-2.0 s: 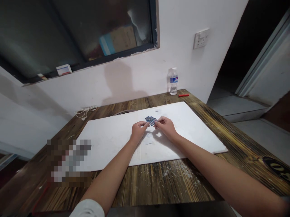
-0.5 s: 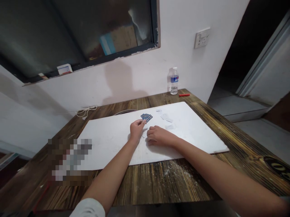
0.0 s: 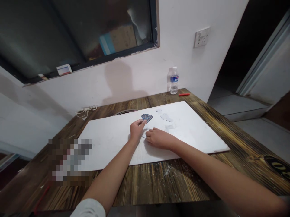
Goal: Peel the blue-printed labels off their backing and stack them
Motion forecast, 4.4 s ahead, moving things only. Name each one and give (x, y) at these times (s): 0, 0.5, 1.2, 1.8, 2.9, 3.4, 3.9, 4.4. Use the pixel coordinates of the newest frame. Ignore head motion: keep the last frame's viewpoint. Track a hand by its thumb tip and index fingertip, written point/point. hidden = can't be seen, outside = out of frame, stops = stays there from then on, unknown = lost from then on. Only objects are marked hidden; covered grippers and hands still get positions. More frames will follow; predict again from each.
small blue-printed label: hidden hidden (150, 128) (153, 121) hidden hidden hidden hidden
small blue-printed label: hidden hidden hidden hidden (152, 135) (152, 132) (151, 130) (151, 127)
right hand: (148, 142)/(150, 142) (148, 141)/(149, 142) (150, 127)/(148, 125) (153, 121)/(155, 124) (153, 136)/(154, 137) (153, 136)/(153, 138) (152, 135)/(151, 135) (152, 126)/(152, 128)

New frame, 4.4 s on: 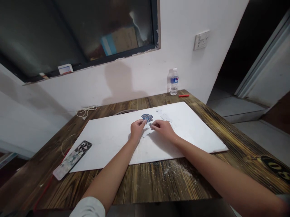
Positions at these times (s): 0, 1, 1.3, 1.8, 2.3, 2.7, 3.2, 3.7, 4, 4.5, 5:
small blue-printed label: (151, 127) (153, 120) hidden hidden hidden hidden hidden hidden hidden hidden hidden
small blue-printed label: (145, 134) (145, 134) (145, 134) (145, 134) (145, 134) (145, 134) (151, 123) (153, 121) (152, 120) hidden hidden
right hand: (152, 126)/(152, 128) (152, 122)/(153, 123) (147, 138)/(145, 134) (148, 138)/(148, 139) (147, 138)/(146, 138) (147, 136)/(146, 135) (152, 123)/(153, 125) (152, 121)/(155, 124) (151, 121)/(153, 124) (155, 116)/(156, 120) (170, 128)/(168, 125)

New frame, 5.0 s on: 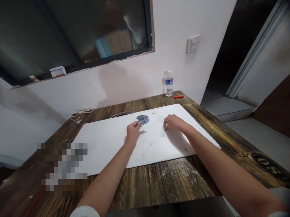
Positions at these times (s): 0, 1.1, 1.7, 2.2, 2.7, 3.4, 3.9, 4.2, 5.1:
right hand: (166, 130)/(165, 126) (147, 126)/(147, 125) (147, 125)/(150, 126) (147, 125)/(151, 127) (147, 126)/(151, 128) (146, 125)/(150, 127) (147, 122)/(150, 125) (157, 118)/(159, 120) (165, 136)/(164, 132)

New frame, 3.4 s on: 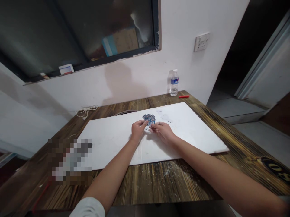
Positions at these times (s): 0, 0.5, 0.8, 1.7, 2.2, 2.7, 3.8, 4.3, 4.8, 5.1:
small blue-printed label: hidden hidden hidden hidden (154, 127) (149, 123) (153, 122) hidden hidden hidden
right hand: (150, 123)/(154, 125) (152, 121)/(154, 124) (161, 117)/(164, 118) (169, 135)/(167, 131) (153, 129)/(152, 129) (150, 126)/(152, 123) (152, 125)/(159, 125) (162, 114)/(164, 116) (167, 122)/(170, 122) (168, 122)/(170, 123)

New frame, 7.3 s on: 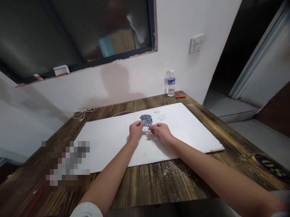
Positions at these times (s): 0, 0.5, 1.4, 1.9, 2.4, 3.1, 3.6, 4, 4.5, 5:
small blue-printed label: (162, 117) (162, 117) (162, 117) (162, 117) (162, 120) (159, 120) (159, 121) (158, 117) (150, 125) (151, 126)
right hand: (148, 125)/(152, 128) (148, 124)/(152, 128) (148, 124)/(150, 127) (163, 120)/(162, 115) (164, 121)/(162, 120) (161, 123)/(158, 121) (161, 123)/(157, 122) (159, 118)/(154, 115) (148, 126)/(151, 127) (148, 126)/(153, 127)

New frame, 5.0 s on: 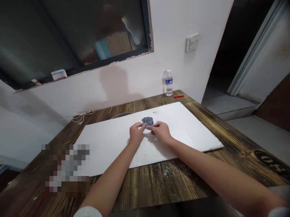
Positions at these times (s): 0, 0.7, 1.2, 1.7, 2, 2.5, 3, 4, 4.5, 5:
fanned bunch of blue-printed labels: (148, 122) (149, 122) (147, 122) (144, 120) (144, 120) (145, 120) (143, 120) (152, 126) (159, 134) (158, 133)
small blue-printed label: hidden hidden hidden hidden hidden hidden hidden (157, 118) (154, 122) (154, 126)
left hand: (147, 124)/(146, 126) (148, 124)/(148, 126) (146, 123)/(146, 124) (143, 121)/(143, 122) (144, 121)/(143, 122) (144, 122)/(143, 122) (143, 122)/(142, 122) (151, 127)/(151, 127) (156, 133)/(157, 135) (156, 133)/(156, 135)
right hand: (147, 126)/(152, 128) (148, 126)/(153, 127) (147, 126)/(153, 125) (146, 125)/(149, 128) (147, 125)/(150, 127) (147, 125)/(150, 127) (163, 126)/(166, 124) (159, 119)/(156, 118) (154, 123)/(151, 116) (153, 125)/(153, 125)

